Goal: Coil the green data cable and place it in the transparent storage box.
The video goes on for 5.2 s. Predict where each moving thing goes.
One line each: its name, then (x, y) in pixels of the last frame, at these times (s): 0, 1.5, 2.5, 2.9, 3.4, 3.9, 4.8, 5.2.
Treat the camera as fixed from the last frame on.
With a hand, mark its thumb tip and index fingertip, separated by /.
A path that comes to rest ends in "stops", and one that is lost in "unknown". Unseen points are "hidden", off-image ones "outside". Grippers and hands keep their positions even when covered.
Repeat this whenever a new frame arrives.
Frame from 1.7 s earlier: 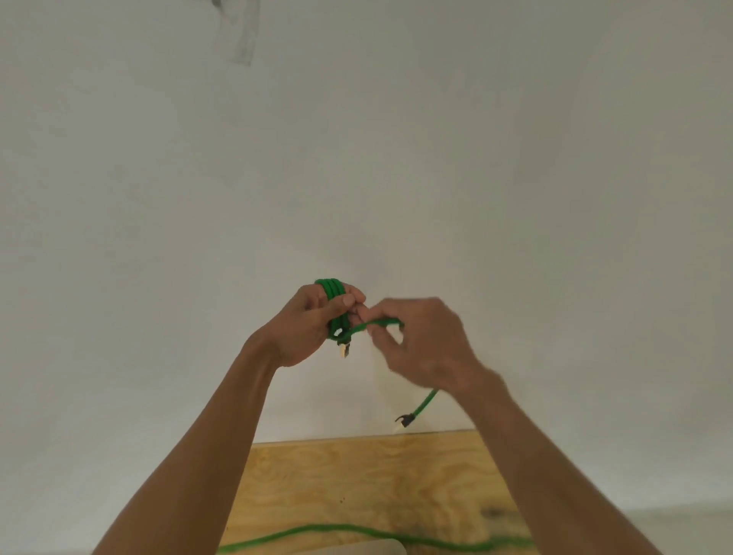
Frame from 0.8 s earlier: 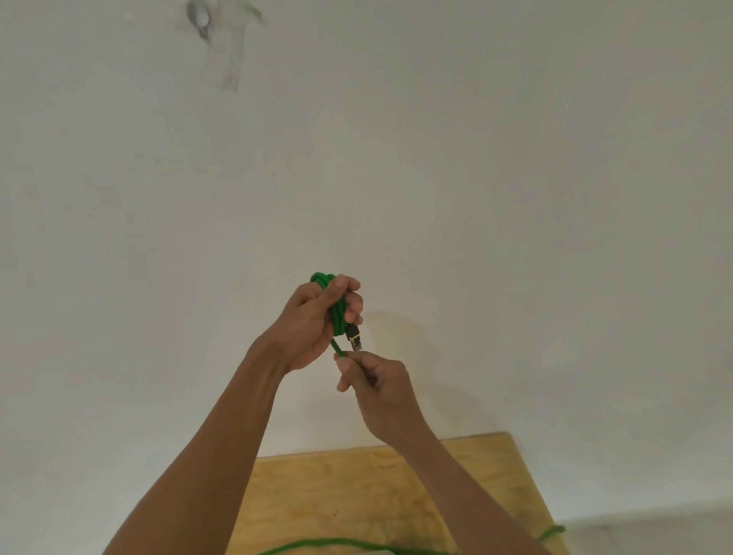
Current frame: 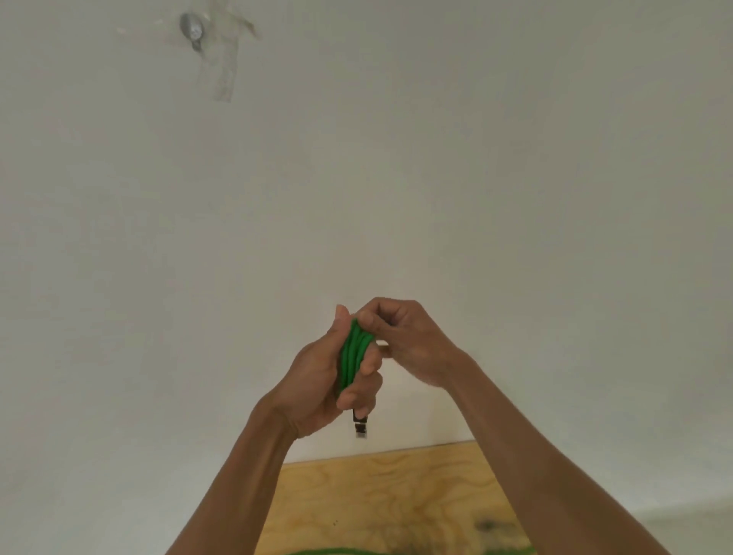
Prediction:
green data cable: (353, 355) (336, 339) (344, 333) (341, 336) (343, 334) (337, 348) (350, 363) (342, 387)
left hand: (345, 304)/(371, 372) (324, 308)/(325, 334) (339, 317)/(344, 330) (340, 319)/(346, 329) (350, 326)/(347, 343) (331, 323)/(334, 342) (351, 342)/(355, 354) (346, 363)/(348, 373)
right hand: (356, 317)/(352, 330) (343, 334)/(343, 329) (344, 336)/(349, 326) (342, 332)/(347, 329) (349, 335)/(353, 337) (336, 355)/(338, 337) (360, 355)/(355, 333) (351, 376)/(350, 357)

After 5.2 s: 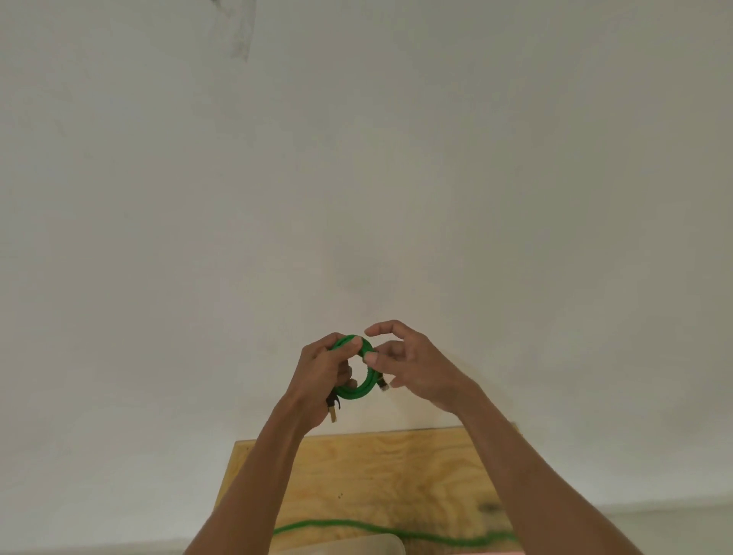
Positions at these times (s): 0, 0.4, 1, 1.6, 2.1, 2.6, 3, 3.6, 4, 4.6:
green data cable: (354, 366) (351, 376) (329, 413) (303, 528) outside outside outside stops
green data cable: (378, 530) (378, 530) (378, 530) (378, 530) (378, 530) (378, 530) (378, 530) (378, 530) (374, 524) (327, 422)
left hand: (360, 343)/(361, 353) (358, 351)/(361, 362) (313, 372)/(330, 393) (253, 476)/(271, 481) outside/(259, 552) outside/(262, 545) (268, 553)/(263, 526) (309, 502)/(311, 493) (306, 511)/(304, 506) (245, 429)/(250, 428)
right hand: (364, 356)/(364, 337) (355, 364)/(355, 344) (330, 400)/(327, 383) (318, 510)/(322, 495) outside outside (335, 549)/(337, 534) (419, 519)/(410, 518) (421, 523)/(408, 517) (366, 441)/(357, 430)

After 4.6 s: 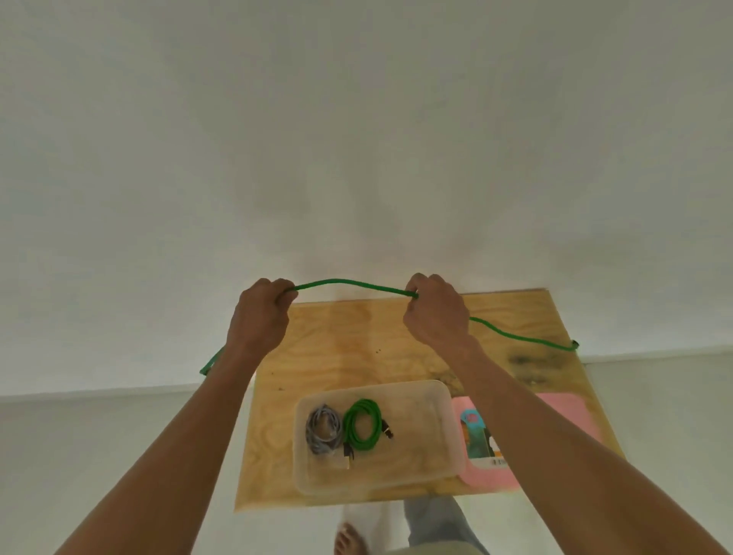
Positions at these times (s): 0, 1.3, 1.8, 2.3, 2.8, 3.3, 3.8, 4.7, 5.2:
green data cable: (372, 286) (366, 151) (371, 144) (370, 237) (389, 141) (443, 134) (430, 94) (452, 172) (487, 112)
left hand: (291, 292)/(294, 291) (411, 149)/(443, 187) (422, 157)/(459, 181) (389, 7)/(426, 25) (374, 2)/(409, 18) (461, 64)/(500, 136) (450, 18)/(491, 15) (470, 91)/(503, 167) (541, 13)/(574, 44)
right hand: (420, 304)/(409, 294) (415, 194)/(409, 186) (374, 109)/(331, 84) (378, 154)/(354, 141) (400, 159)/(389, 153) (449, 70)/(456, 50) (441, 136)/(429, 169) (467, 124)/(484, 94) (459, 157)/(468, 180)

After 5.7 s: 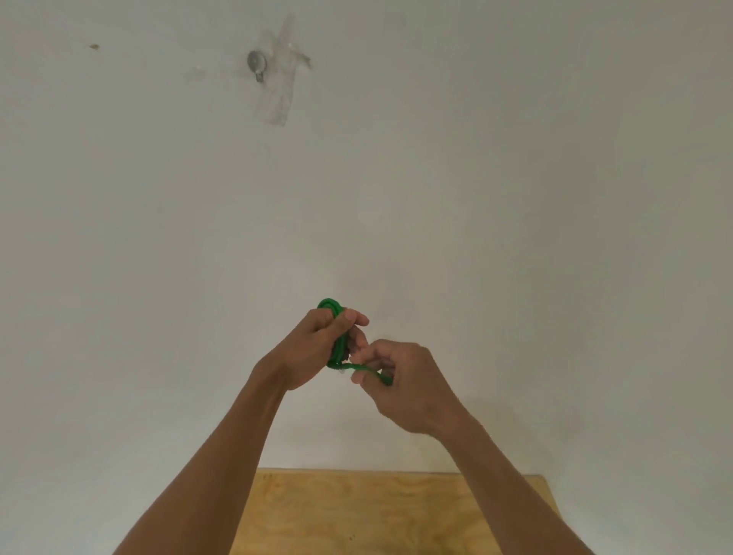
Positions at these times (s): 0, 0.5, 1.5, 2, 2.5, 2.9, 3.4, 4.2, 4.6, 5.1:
green data cable: (337, 338) (376, 376) (354, 384) (369, 365) (375, 363) (343, 344) (351, 348) (370, 347) (364, 360) (361, 371)
left hand: (353, 310)/(367, 329) (383, 326)/(400, 376) (368, 333)/(376, 386) (373, 308)/(377, 373) (357, 320)/(376, 347) (310, 309)/(340, 345) (331, 303)/(343, 340) (377, 332)/(380, 331) (370, 336)/(372, 343) (359, 346)/(361, 350)
right hand: (359, 372)/(351, 363) (373, 328)/(375, 328) (364, 352)/(371, 343) (371, 324)/(377, 337) (369, 312)/(375, 325) (357, 334)/(349, 330) (346, 345)/(359, 324) (379, 336)/(376, 328) (372, 343)/(366, 330) (371, 347)/(367, 330)

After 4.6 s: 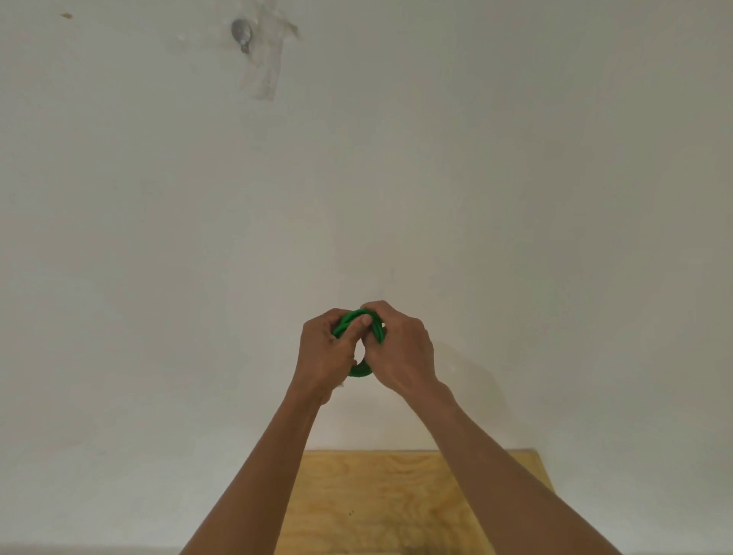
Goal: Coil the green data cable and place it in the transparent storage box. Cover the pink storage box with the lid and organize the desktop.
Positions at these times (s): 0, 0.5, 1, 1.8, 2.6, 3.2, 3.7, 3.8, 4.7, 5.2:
green data cable: (360, 340) (358, 350) (357, 350) (350, 357) (315, 413) (348, 538) outside outside outside outside
left hand: (366, 316)/(368, 323) (355, 326)/(357, 330) (352, 326)/(353, 334) (341, 336)/(346, 336) (307, 394)/(314, 388) (290, 496)/(291, 479) outside/(275, 553) outside/(275, 554) outside/(274, 551) (406, 532)/(395, 509)
right hand: (368, 323)/(361, 310) (367, 327)/(363, 311) (365, 334)/(361, 310) (353, 341)/(357, 322) (321, 397)/(326, 380) (354, 521)/(362, 503) outside outside outside outside/(520, 554)

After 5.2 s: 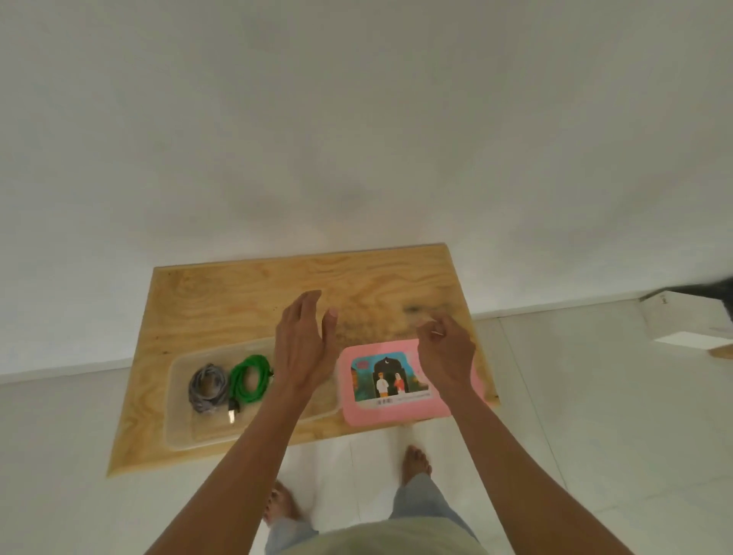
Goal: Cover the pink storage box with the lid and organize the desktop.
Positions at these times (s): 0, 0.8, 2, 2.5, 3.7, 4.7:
pink lid with picture sticker: (410, 380) (425, 359) (247, 348) (251, 388) (255, 381) (259, 289)
left hand: (327, 311)/(315, 295) (405, 366)/(364, 341) (222, 341)/(156, 322) (229, 392)/(177, 369) (237, 383)/(195, 353) (249, 297)/(218, 281)
right hand: (424, 325)/(427, 314) (455, 355)/(467, 333) (301, 335)/(331, 299) (300, 376)/(328, 341) (285, 374)/(310, 340) (284, 292)/(312, 268)

